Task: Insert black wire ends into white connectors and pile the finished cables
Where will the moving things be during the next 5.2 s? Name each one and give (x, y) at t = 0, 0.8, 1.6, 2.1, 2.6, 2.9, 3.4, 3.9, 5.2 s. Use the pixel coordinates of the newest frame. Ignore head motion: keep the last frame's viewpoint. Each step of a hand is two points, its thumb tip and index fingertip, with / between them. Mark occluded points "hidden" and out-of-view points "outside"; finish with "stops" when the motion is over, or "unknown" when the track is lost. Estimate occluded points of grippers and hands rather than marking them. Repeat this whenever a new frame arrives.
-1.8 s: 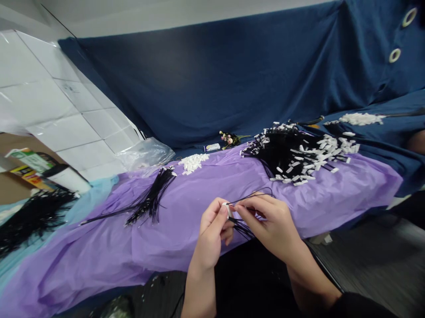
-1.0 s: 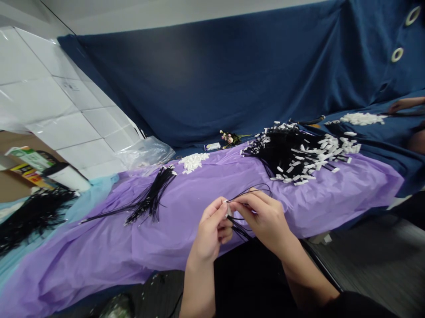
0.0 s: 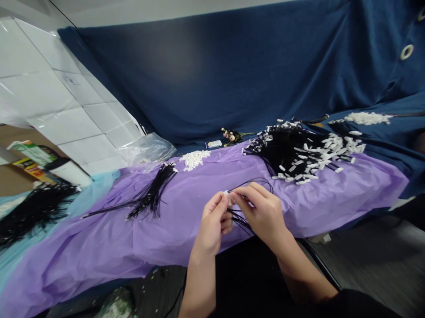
bunch of black wires with white connectors: (236, 203) (226, 195) (226, 192) (228, 190) (227, 196) (225, 197) (230, 203) (236, 207) (239, 208)
left hand: (228, 193)/(230, 204) (210, 189)/(216, 197) (216, 192)/(220, 204) (222, 193)/(223, 206) (219, 192)/(220, 202) (211, 189)/(214, 198) (217, 193)/(221, 201) (225, 204)/(233, 210) (233, 207)/(237, 209)
right hand: (236, 195)/(232, 196) (234, 214)/(232, 209) (228, 209)/(226, 210) (231, 206)/(229, 211) (229, 207)/(228, 209) (252, 188)/(247, 187) (307, 174)/(302, 172) (247, 208)/(248, 213) (246, 204)/(247, 209)

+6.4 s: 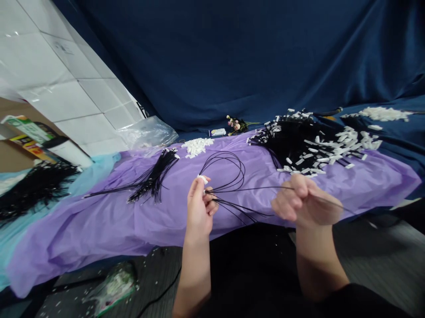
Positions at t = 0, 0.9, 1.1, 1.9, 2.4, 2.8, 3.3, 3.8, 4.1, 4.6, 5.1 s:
bunch of black wires with white connectors: (222, 185) (246, 196) (246, 198) (246, 200) (247, 204) (245, 207) (237, 192) (217, 180) (218, 180) (224, 185) (242, 194)
left hand: (204, 176)/(208, 182) (233, 191)/(238, 202) (234, 193)/(240, 204) (235, 196)/(240, 208) (237, 199)/(238, 215) (239, 204)/(236, 218) (223, 184)/(226, 194) (200, 180)/(207, 184) (200, 180)/(205, 184) (208, 181)/(215, 185) (229, 195)/(235, 192)
right hand: (303, 192)/(300, 200) (260, 185)/(265, 196) (260, 187)/(266, 198) (255, 196)/(262, 202) (258, 203)/(261, 205) (252, 208)/(254, 209) (262, 196)/(267, 190) (223, 196)/(216, 193) (249, 171)/(242, 175) (284, 178)/(280, 172) (246, 195)/(244, 197)

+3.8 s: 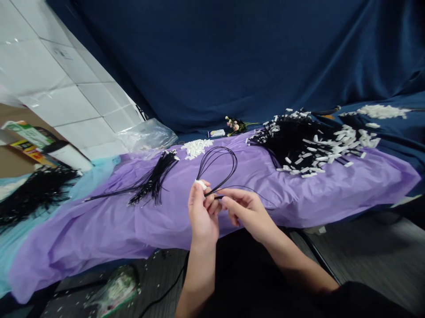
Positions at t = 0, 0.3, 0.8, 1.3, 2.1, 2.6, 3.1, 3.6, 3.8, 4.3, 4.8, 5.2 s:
bunch of black wires with white connectors: (216, 181) (217, 181) (223, 186) (241, 194) (241, 193) (230, 191) (203, 182) (217, 183) (218, 183) (217, 184) (210, 184) (215, 186)
left hand: (200, 182)/(207, 186) (199, 182)/(205, 185) (207, 182)/(214, 186) (228, 196)/(235, 193) (235, 199)/(240, 199) (217, 188)/(222, 191) (186, 178)/(192, 181) (198, 181)/(205, 187) (201, 182)/(207, 188) (194, 174)/(201, 181) (185, 173)/(194, 181) (190, 175)/(198, 183)
right hand: (222, 197)/(215, 194) (248, 172)/(242, 176) (282, 178)/(279, 172) (245, 196)/(244, 198) (245, 194)/(245, 200) (238, 193)/(238, 189) (230, 204)/(227, 204) (219, 203)/(217, 203) (221, 202)/(219, 203) (221, 208)/(217, 209) (217, 213)/(213, 217) (215, 212)/(218, 213)

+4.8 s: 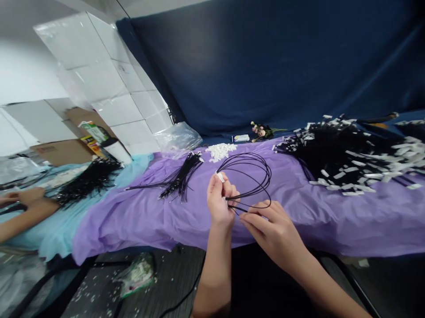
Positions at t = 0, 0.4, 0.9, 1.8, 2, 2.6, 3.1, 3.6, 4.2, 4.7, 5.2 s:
bunch of black wires with white connectors: (242, 187) (248, 190) (257, 197) (245, 191) (253, 196) (259, 201) stops
left hand: (219, 174)/(226, 182) (223, 176)/(231, 185) (234, 178)/(240, 187) (228, 176)/(231, 184) (234, 179)/(238, 188) (238, 185)/(243, 197) (237, 186)/(244, 197) (237, 186)/(245, 196) (238, 186)/(245, 195) (243, 189)/(248, 196) (246, 189)/(249, 199)
right hand: (246, 218)/(242, 221) (246, 216)/(248, 218) (247, 211)/(244, 213) (343, 247)/(318, 242) (307, 243)/(304, 232) (277, 207)/(279, 214) (276, 207)/(277, 214) (276, 207)/(278, 213) (277, 204)/(279, 209) (272, 204)/(269, 205) (260, 202)/(255, 201)

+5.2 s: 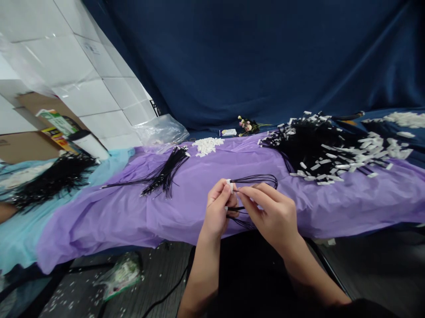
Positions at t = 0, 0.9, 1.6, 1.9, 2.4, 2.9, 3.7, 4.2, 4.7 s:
bunch of black wires with white connectors: (242, 194) (229, 188) (221, 186) (220, 184) (218, 185) (226, 187) (238, 193) (238, 193) (241, 194)
left hand: (230, 183)/(233, 193) (213, 175)/(215, 182) (204, 176)/(207, 181) (201, 177)/(205, 181) (200, 174)/(205, 181) (206, 176)/(212, 184) (219, 189)/(227, 190) (221, 190)/(228, 190) (226, 192)/(229, 192)
right hand: (243, 195)/(238, 195) (252, 201)/(252, 182) (245, 211)/(245, 210) (237, 217)/(237, 216) (251, 195)/(245, 196) (315, 172)/(305, 176) (246, 197)/(247, 204) (247, 197)/(249, 205) (248, 196)/(250, 203)

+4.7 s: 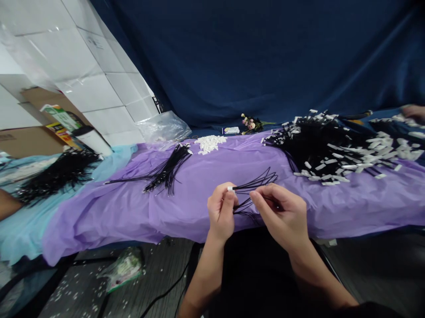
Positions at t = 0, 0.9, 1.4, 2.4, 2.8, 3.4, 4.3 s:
bunch of black wires with white connectors: (245, 193) (240, 189) (210, 181) (181, 199) (184, 201) (189, 203) (185, 199)
left hand: (230, 190)/(232, 190) (223, 178)/(228, 184) (202, 180)/(203, 180) (187, 177)/(184, 182) (190, 178)/(189, 184) (190, 177)/(190, 183) (187, 179)/(188, 183)
right hand: (252, 194)/(255, 202) (248, 193)/(245, 185) (238, 209)/(235, 207) (234, 218)/(237, 228) (235, 219)/(237, 228) (239, 222)/(234, 224) (238, 216)/(235, 218)

